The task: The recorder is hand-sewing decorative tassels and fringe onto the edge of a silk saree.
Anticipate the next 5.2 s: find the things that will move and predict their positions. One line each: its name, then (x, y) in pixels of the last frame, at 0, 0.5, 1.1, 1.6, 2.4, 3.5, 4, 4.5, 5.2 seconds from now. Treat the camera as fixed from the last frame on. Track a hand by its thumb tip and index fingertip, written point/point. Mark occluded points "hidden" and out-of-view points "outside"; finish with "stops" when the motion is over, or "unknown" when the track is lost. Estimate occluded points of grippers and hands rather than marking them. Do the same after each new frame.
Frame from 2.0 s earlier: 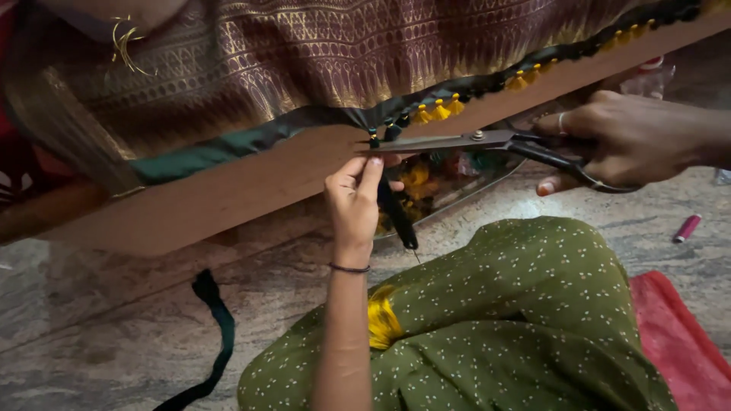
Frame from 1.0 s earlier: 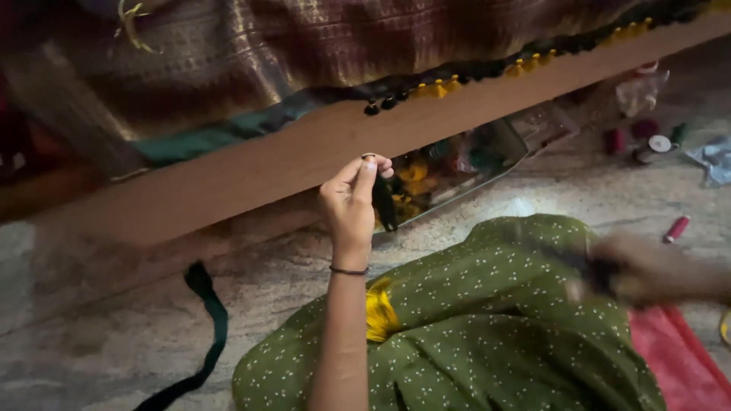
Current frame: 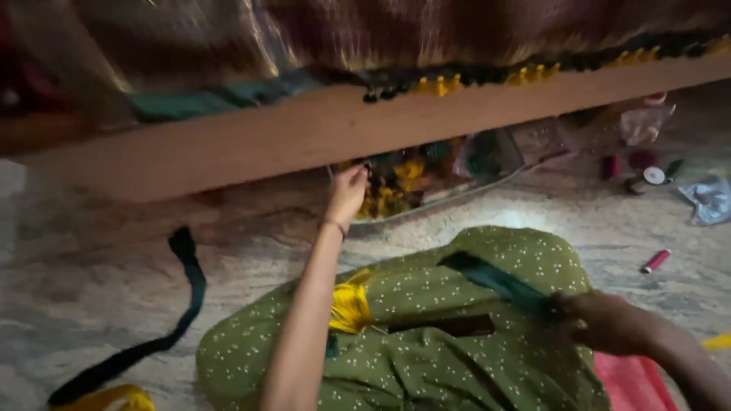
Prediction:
dark green thread bundle with needle: (503, 285) (464, 263) (464, 263) (464, 263) (464, 263) (464, 263) (464, 263) (530, 263) (271, 296)
left hand: (365, 168)/(369, 164) (386, 123)/(380, 127) (371, 101)/(366, 92) (386, 105)/(389, 101) (359, 95)/(368, 97) (467, 360)/(473, 336) outside outside (294, 364)/(291, 358)
right hand: (563, 329)/(548, 306) (515, 220)/(510, 171) (426, 99)/(411, 97) (426, 95)/(426, 99) (494, 77)/(481, 85) (539, 343)/(525, 320) (565, 353)/(564, 339) (583, 325)/(580, 315) (414, 355)/(410, 350)

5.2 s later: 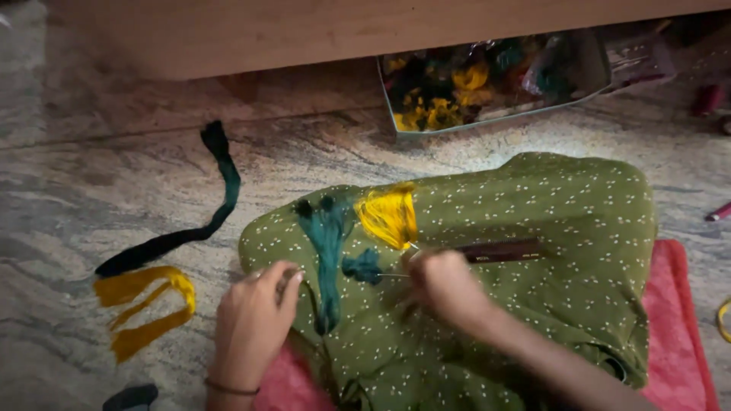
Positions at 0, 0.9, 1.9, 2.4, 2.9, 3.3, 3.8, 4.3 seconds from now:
yellow thread bundle with needle: (388, 215) (388, 176) (411, 79) (398, 64) (411, 79) (399, 77) (402, 43) (407, 4)
left hand: (299, 277)/(296, 272) outside outside/(399, 5) outside outside/(398, 7) outside/(396, 11) outside outside
right hand: (418, 286)/(415, 280) (436, 175)/(425, 169) (409, 25)/(408, 16) (406, 5)/outside (419, 34)/(416, 30) (412, 29)/(409, 24) outside outside

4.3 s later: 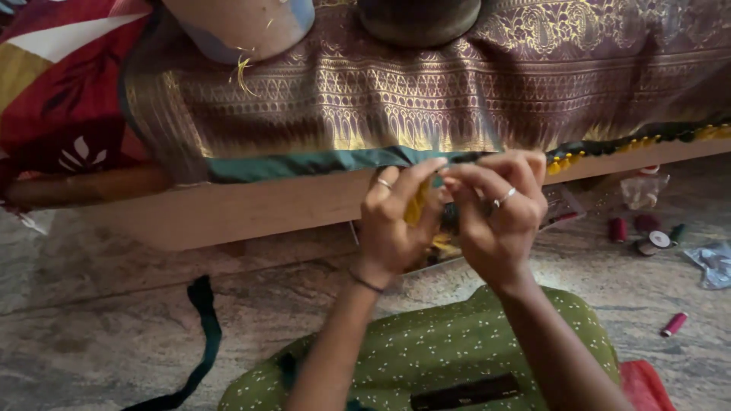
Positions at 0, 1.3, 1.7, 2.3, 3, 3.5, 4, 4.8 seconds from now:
yellow thread bundle with needle: (418, 205) (443, 117) (461, 122) (404, 223) (416, 259) (411, 239) (406, 240) (417, 209)
black stone mortar: (419, 18) (419, 18) (419, 18) (419, 18) (419, 18) hidden hidden (391, 43)
left hand: (436, 182)/(435, 162) (407, 185)/(432, 183) (415, 189)/(411, 160) (402, 202)/(388, 210) (423, 208)/(425, 221) (407, 206)/(418, 218) (404, 197)/(413, 212) (402, 224)/(402, 201)
right hand: (455, 168)/(453, 165) (510, 31)/(497, 37) (599, 53)/(581, 68) (421, 253)/(401, 276) (418, 234)/(407, 232) unknown

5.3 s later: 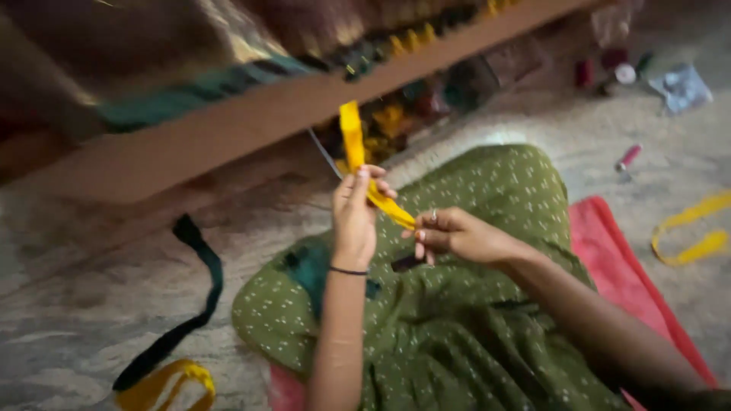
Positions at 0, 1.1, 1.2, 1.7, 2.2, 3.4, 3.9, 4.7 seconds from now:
yellow thread bundle with needle: (363, 171) (520, 173) (525, 177) (538, 191) (531, 204) (497, 207) (387, 163) (352, 142)
dark brown comb: (409, 261) (459, 269) (473, 268) (601, 206) (594, 209) (560, 244) (415, 289) (415, 289)
left hand: (360, 171)/(379, 174) (520, 170)/(523, 163) (542, 149)/(545, 143) (508, 213)/(507, 214) (490, 232)/(491, 234) (451, 220)/(460, 217) (387, 173)/(388, 168) (321, 108)/(337, 117)
right hand: (417, 233)/(405, 233) (449, 276)/(440, 261) (456, 279)/(449, 262) (577, 227)/(579, 219) (570, 219)/(570, 214) (545, 225)/(545, 232) (400, 166)/(394, 163) (355, 127)/(348, 119)

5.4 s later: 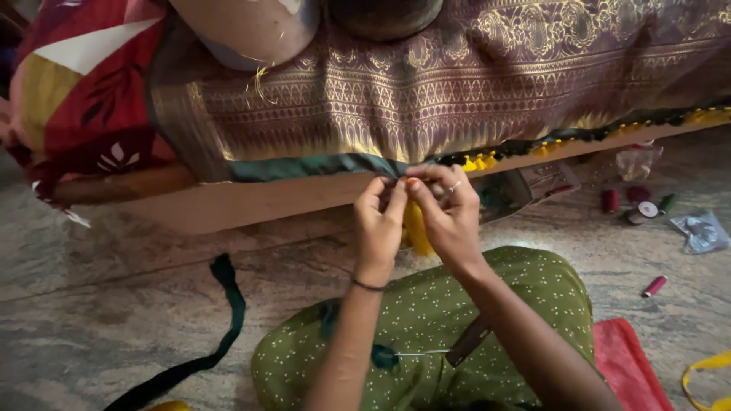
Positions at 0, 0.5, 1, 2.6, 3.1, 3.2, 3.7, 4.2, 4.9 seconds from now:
yellow thread bundle with needle: (416, 226) (457, 211) (452, 232) (445, 113) (442, 257) (420, 253) (407, 212) (413, 227) (411, 214)
left hand: (405, 183)/(410, 186) (430, 199)/(435, 177) (427, 187)/(432, 177) (421, 193)/(433, 184) (411, 205)/(401, 191) (407, 202)/(393, 197) (409, 204)/(400, 202) (417, 198)/(422, 208) (408, 189)/(416, 197)
right hand: (415, 185)/(417, 169) (437, 197)/(431, 186) (439, 165)/(432, 159) (478, 4)/(476, 6) (495, 326)/(484, 332) (431, 345)/(432, 343) (412, 195)/(409, 210) (414, 218)/(408, 215) (416, 206)/(408, 211)

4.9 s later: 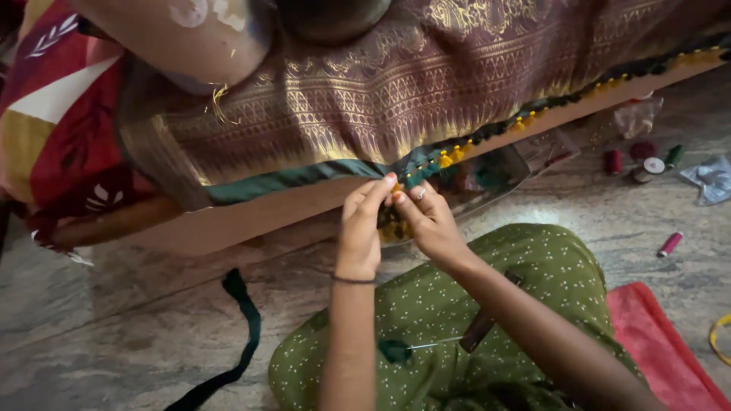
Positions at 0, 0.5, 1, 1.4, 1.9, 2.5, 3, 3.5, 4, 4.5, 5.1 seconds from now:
yellow thread bundle with needle: (394, 205) (389, 209) (393, 216) (392, 213) (387, 201) (395, 210) (398, 225) (386, 195) (392, 203) (395, 222) (406, 214)
dark brown comb: (485, 320) (483, 319) (486, 221) (494, 292) (463, 214) (469, 217) (478, 219) (469, 341) stops
left hand: (386, 181)/(395, 188) (379, 183)/(391, 187) (381, 182)/(392, 187) (379, 179)/(390, 183) (379, 178)/(389, 183) (390, 183)/(391, 198) (385, 185)/(398, 194) (388, 200)/(399, 199) (381, 200)/(392, 198) (392, 189)/(400, 191) (392, 187)/(396, 184)
right hand: (398, 197)/(392, 203) (475, 316)/(472, 309) (481, 235)/(440, 222) (463, 270)/(475, 265) (441, 209)/(421, 193) (444, 209)/(434, 194) (438, 216)/(419, 209) (411, 214)/(404, 198) (396, 206)/(392, 213) (397, 213)/(387, 220) (255, 81)/(232, 64)

